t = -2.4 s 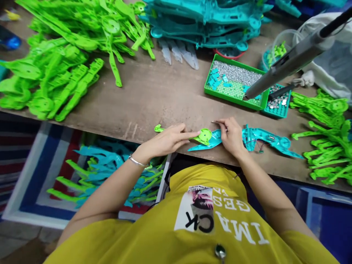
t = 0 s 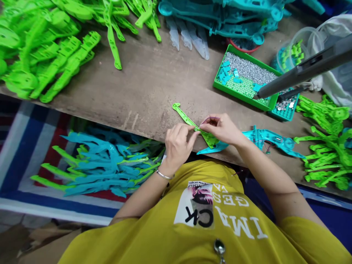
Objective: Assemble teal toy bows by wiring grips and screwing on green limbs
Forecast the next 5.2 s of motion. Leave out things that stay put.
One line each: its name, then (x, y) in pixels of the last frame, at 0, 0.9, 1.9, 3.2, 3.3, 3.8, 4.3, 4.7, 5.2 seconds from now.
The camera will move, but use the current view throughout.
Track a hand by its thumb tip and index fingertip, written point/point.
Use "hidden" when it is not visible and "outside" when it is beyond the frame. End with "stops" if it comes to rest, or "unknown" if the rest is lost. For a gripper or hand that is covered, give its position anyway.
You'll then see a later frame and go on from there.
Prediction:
green bow limb half, ribbed inner side: (194, 125) (192, 124) (192, 125) (193, 126) (188, 120) (194, 127) stops
left hand: (197, 131)/(194, 130) (195, 128)/(192, 124) (204, 130)/(191, 124) (202, 131)/(195, 125) (200, 131)/(194, 128) (195, 128)/(187, 120) (195, 126)/(187, 119) stops
right hand: (200, 126)/(201, 128) (200, 128)/(201, 131) (204, 131)/(201, 131) (199, 132)/(189, 129) (192, 135)/(182, 137) (196, 119)/(192, 122) (193, 119)/(191, 120) (188, 121)/(187, 123) (187, 121)/(177, 117)

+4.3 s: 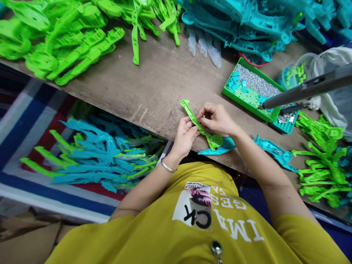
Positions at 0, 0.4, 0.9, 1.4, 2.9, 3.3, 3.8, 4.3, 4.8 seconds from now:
right hand: (200, 120)/(198, 121) (195, 122)/(193, 123) (194, 121)/(185, 116) (191, 116)/(187, 117) (196, 115)/(187, 107) (196, 115)/(188, 109) (197, 122)/(191, 118) (211, 128)/(204, 122) (209, 140)/(206, 139)

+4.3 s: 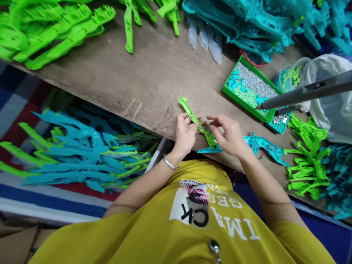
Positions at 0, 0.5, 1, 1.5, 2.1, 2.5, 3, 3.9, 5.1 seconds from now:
left hand: (202, 123)/(190, 117) (203, 124)/(191, 117) (206, 132)/(191, 115) (206, 131)/(191, 114) (205, 130)/(189, 109) (218, 152)/(222, 132) (218, 153)/(221, 138) (218, 150)/(226, 138) (219, 149)/(224, 139)
right hand: (210, 127)/(204, 120) (207, 139)/(204, 138) (213, 138)/(210, 139) (213, 136)/(212, 138) (220, 139)/(216, 141) (220, 138)/(216, 140) (226, 136)/(223, 137) (232, 139)/(226, 139) (234, 139)/(226, 141)

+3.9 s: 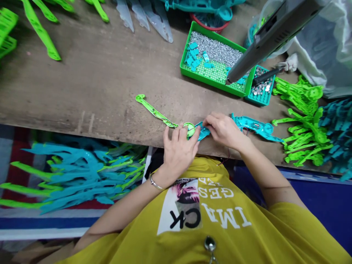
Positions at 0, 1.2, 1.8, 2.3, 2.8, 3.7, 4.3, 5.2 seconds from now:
translucent plastic blade insert: (125, 15) (125, 15) (125, 15) (125, 15) (123, 38) (118, 100) (155, 118) (154, 118)
left hand: (196, 142)/(201, 127) (196, 141)/(201, 128) (196, 142)/(200, 129) (195, 142)/(199, 128) (148, 27)/(131, 12) (123, 114)/(127, 117) (166, 124)/(154, 115) (167, 125)/(137, 107)
right hand: (208, 126)/(204, 128) (212, 125)/(205, 130) (220, 125)/(216, 126) (223, 126)/(216, 126) (223, 127)/(218, 129) (194, 120)/(187, 123) (191, 122)/(184, 125) (191, 122)/(184, 125)

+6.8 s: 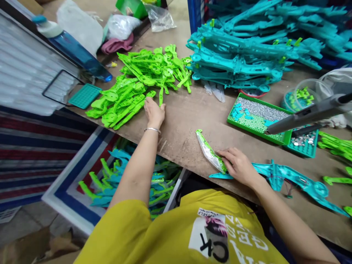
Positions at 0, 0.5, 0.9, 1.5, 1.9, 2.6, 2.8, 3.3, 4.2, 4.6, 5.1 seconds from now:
green bow limb half, smooth cover: (162, 88) (222, 139) (210, 146) (205, 144) (211, 151) (211, 153) (213, 151) (215, 147) (217, 145) stops
translucent plastic blade insert: (207, 153) (207, 153) (207, 153) (207, 153) (207, 155) (208, 156) (210, 155) (211, 149) (214, 148) stops
left hand: (166, 99)/(159, 101) (194, 136)/(196, 137) (191, 124)/(194, 122) (201, 132)/(198, 125) (200, 132)/(198, 125) (202, 131)/(199, 130) (204, 132)/(201, 130) (228, 155)/(219, 148) (240, 170)/(228, 155) (238, 160)/(229, 152) (233, 151)/(221, 145)
right hand: (224, 159)/(216, 153) (223, 155)/(212, 145) (212, 154)/(209, 147) (205, 150)/(204, 144) (203, 144)/(204, 134) (201, 147)/(202, 147) (203, 146)/(205, 146) (216, 149)/(213, 144) (232, 163)/(229, 160) (234, 161)/(231, 158) (238, 161)/(231, 156)

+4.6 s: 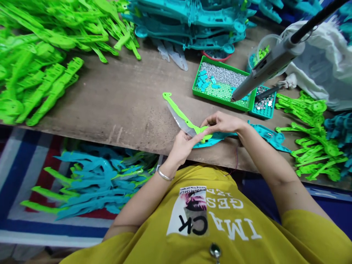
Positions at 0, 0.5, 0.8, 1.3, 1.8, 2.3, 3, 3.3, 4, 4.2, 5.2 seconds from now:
gray electric screwdriver: (267, 68) (267, 68) (267, 68) (266, 64) (258, 62) (257, 57) hidden hidden (248, 55) (246, 57) (197, 88)
left hand: (205, 133)/(198, 127) (200, 125)/(189, 122) (200, 121)/(189, 120) (198, 141)/(185, 124) (208, 143)/(198, 127) (208, 143)/(198, 127) (207, 143)/(200, 128) (205, 142)/(201, 128) (209, 146)/(205, 128) (209, 145)/(201, 125) (209, 145)/(202, 130)
right hand: (203, 136)/(200, 133) (206, 135)/(201, 131) (211, 121)/(209, 118) (236, 86)/(247, 65) (232, 68)/(236, 67) (229, 65)/(232, 69) unknown

